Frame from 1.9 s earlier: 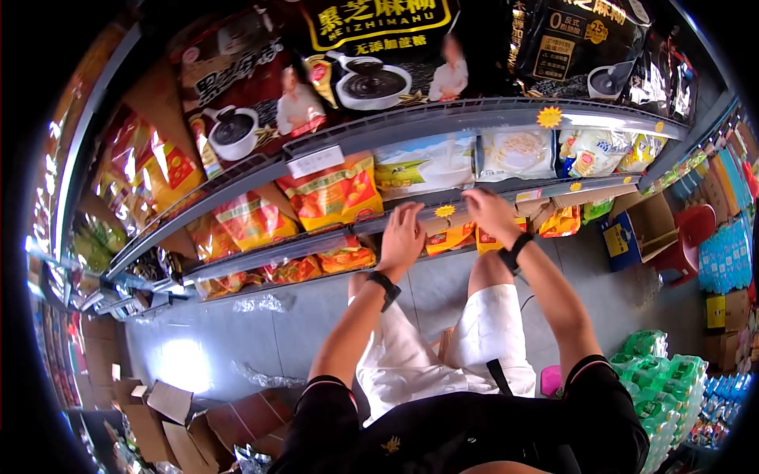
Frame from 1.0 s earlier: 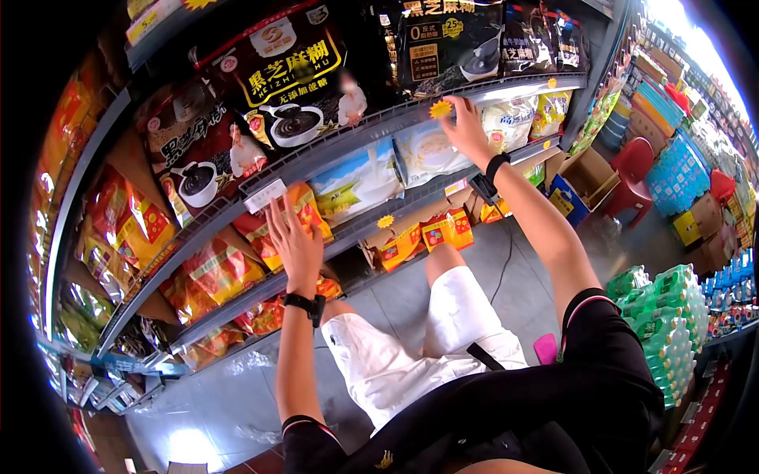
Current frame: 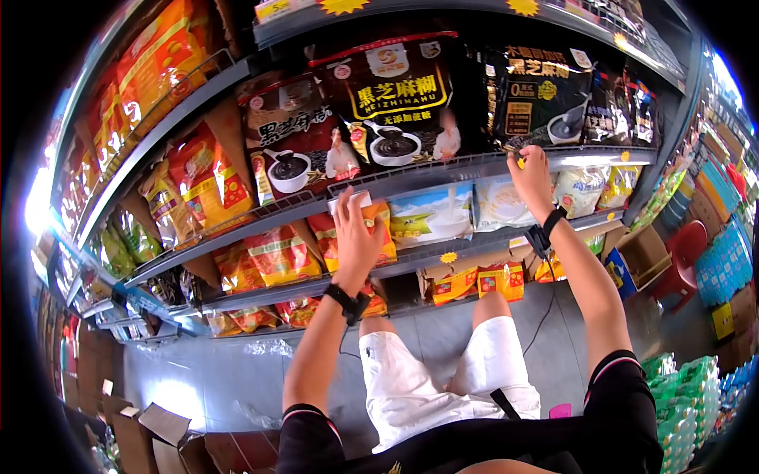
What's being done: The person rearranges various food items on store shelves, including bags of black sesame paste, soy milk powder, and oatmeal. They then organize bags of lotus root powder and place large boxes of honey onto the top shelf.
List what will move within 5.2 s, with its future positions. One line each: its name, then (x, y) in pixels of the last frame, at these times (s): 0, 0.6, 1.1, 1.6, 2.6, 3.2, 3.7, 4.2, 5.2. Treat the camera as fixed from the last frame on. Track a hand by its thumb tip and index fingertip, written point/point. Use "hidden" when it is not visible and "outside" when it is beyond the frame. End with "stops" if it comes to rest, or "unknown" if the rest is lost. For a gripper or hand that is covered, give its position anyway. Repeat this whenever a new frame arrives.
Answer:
black sesame paste bag with yellow lettering: (394, 104) (398, 102) (420, 94) (407, 98) (412, 147) stops
dark red sesame paste bag: (294, 135) (294, 135) (294, 135) (294, 135) (290, 131) (290, 131) (289, 123) (291, 140) (306, 164)
left hand: (376, 217)/(364, 193) (380, 133)/(349, 129) (397, 121)/(366, 105) (355, 119)/(341, 113) (283, 169)/(248, 169) (280, 161)/(264, 167) (289, 153)/(266, 138) (292, 180)/(265, 160) (345, 268)/(324, 257)
right hand: (511, 156)/(525, 151) (434, 135)/(463, 115) (458, 126)/(471, 118) (448, 123)/(471, 97) (321, 140)/(344, 133) (321, 149)/(323, 129) (323, 135)/(331, 117) (341, 157)/(323, 137) (398, 251)/(395, 244)

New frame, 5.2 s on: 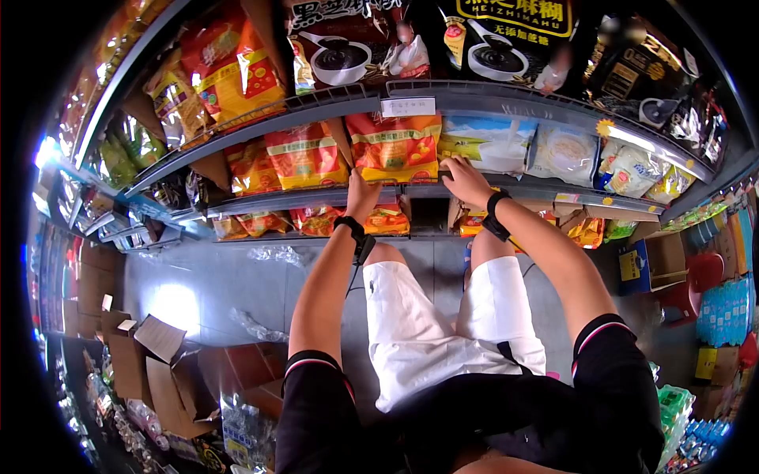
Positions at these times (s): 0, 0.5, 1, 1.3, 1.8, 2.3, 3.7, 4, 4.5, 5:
orange soy milk powder bag: (395, 145) (397, 147) (399, 145) (403, 143) (391, 164) (397, 143) stops
left hand: (381, 181)/(357, 164) (376, 148)/(351, 146) (358, 133)/(354, 135) (341, 128)/(345, 127) (338, 165)/(340, 167) (362, 136)/(356, 138) (380, 174)/(357, 157) (388, 171)/(360, 158) (399, 195)/(390, 166) (415, 194)/(395, 159)
right hand: (446, 174)/(445, 165) (417, 129)/(428, 127) (431, 129)/(434, 134) (445, 126)/(448, 126) (427, 175)/(425, 163) (429, 128)/(429, 134) (425, 161)/(437, 146) (427, 157)/(437, 140) (424, 190)/(415, 171) (430, 181)/(424, 171)

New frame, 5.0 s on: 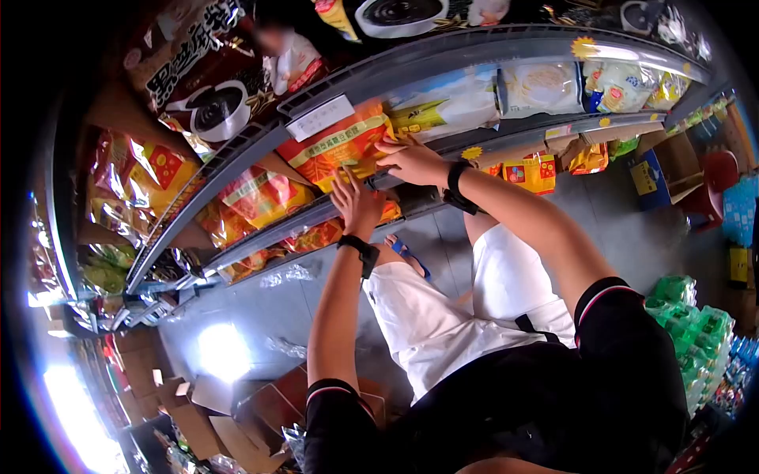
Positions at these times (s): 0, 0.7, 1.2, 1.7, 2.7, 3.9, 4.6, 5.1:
blue and white soy milk powder bag: (444, 104) (458, 100) (464, 97) (456, 96) (445, 99) (436, 102) (445, 103) (445, 103)
left hand: (383, 190)/(346, 163) (423, 113)/(393, 96) (411, 96)/(389, 89) (420, 119)/(401, 107) (435, 135)/(399, 118) (381, 158)/(326, 161) (375, 161)/(346, 169) (479, 129)/(474, 121)
right hand: (391, 173)/(381, 163) (476, 88)/(490, 70) (484, 96)/(499, 83) (497, 107)/(508, 93) (481, 87)/(492, 81) (467, 113)/(488, 89) (536, 135)/(539, 118) (574, 128)/(578, 120)

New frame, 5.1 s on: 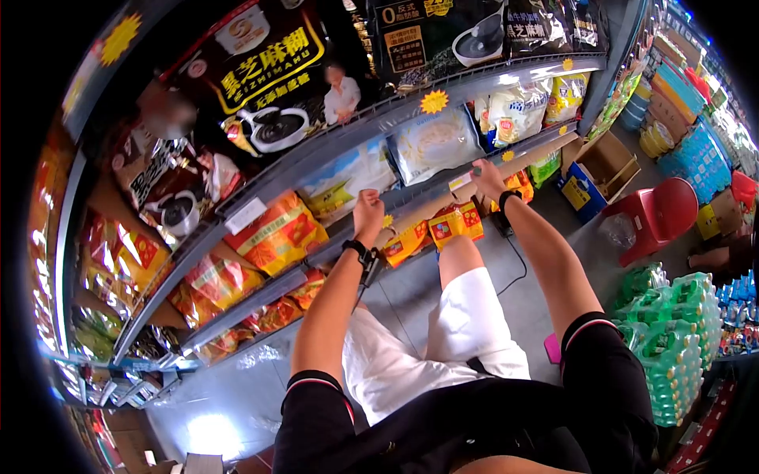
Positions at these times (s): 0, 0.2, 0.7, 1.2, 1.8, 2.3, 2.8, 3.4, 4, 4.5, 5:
left hand: (378, 200)/(374, 194) (398, 177)/(390, 166) (416, 157)/(394, 155) (417, 154)/(405, 145) (415, 149)/(395, 139) (429, 169)/(410, 150) (422, 177)/(424, 170) (321, 221)/(322, 211) (257, 232)/(237, 212) (256, 221)/(237, 209) (259, 213)/(236, 208)
right hand: (472, 172)/(475, 163) (467, 152)/(473, 139) (456, 137)/(468, 127) (456, 132)/(463, 123) (456, 126)/(465, 115) (450, 127)/(470, 115) (457, 129)/(459, 125) (426, 97)/(445, 94) stops

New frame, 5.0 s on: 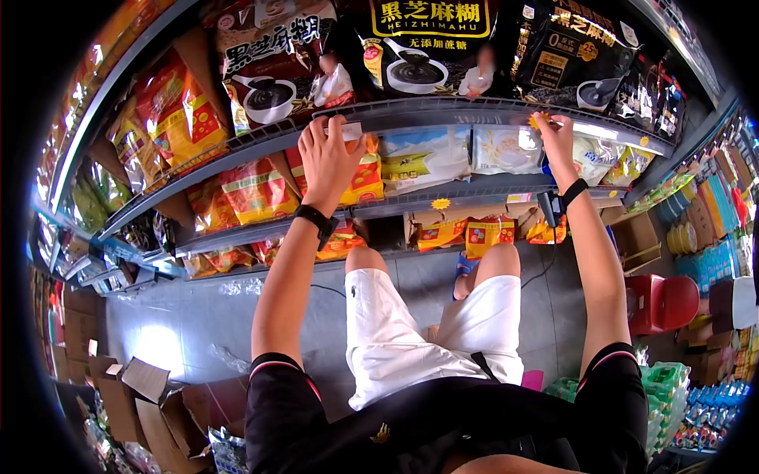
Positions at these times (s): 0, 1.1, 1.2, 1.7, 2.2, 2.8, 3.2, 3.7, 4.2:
left hand: (360, 137)/(341, 121) (350, 142)/(325, 124) (349, 144)/(325, 124) (358, 176)/(344, 160) outside/(168, 434) (471, 236)/(462, 217) outside/(258, 452) (401, 408)/(429, 343) (446, 375)/(465, 322)
right hand: (536, 114)/(549, 119) (534, 114)/(550, 119) (534, 115)/(545, 120) (541, 119)/(546, 121) (679, 308)/(671, 263) (695, 397)/(705, 392) (703, 383)/(714, 366) (727, 387)/(741, 361) (707, 370)/(717, 345)

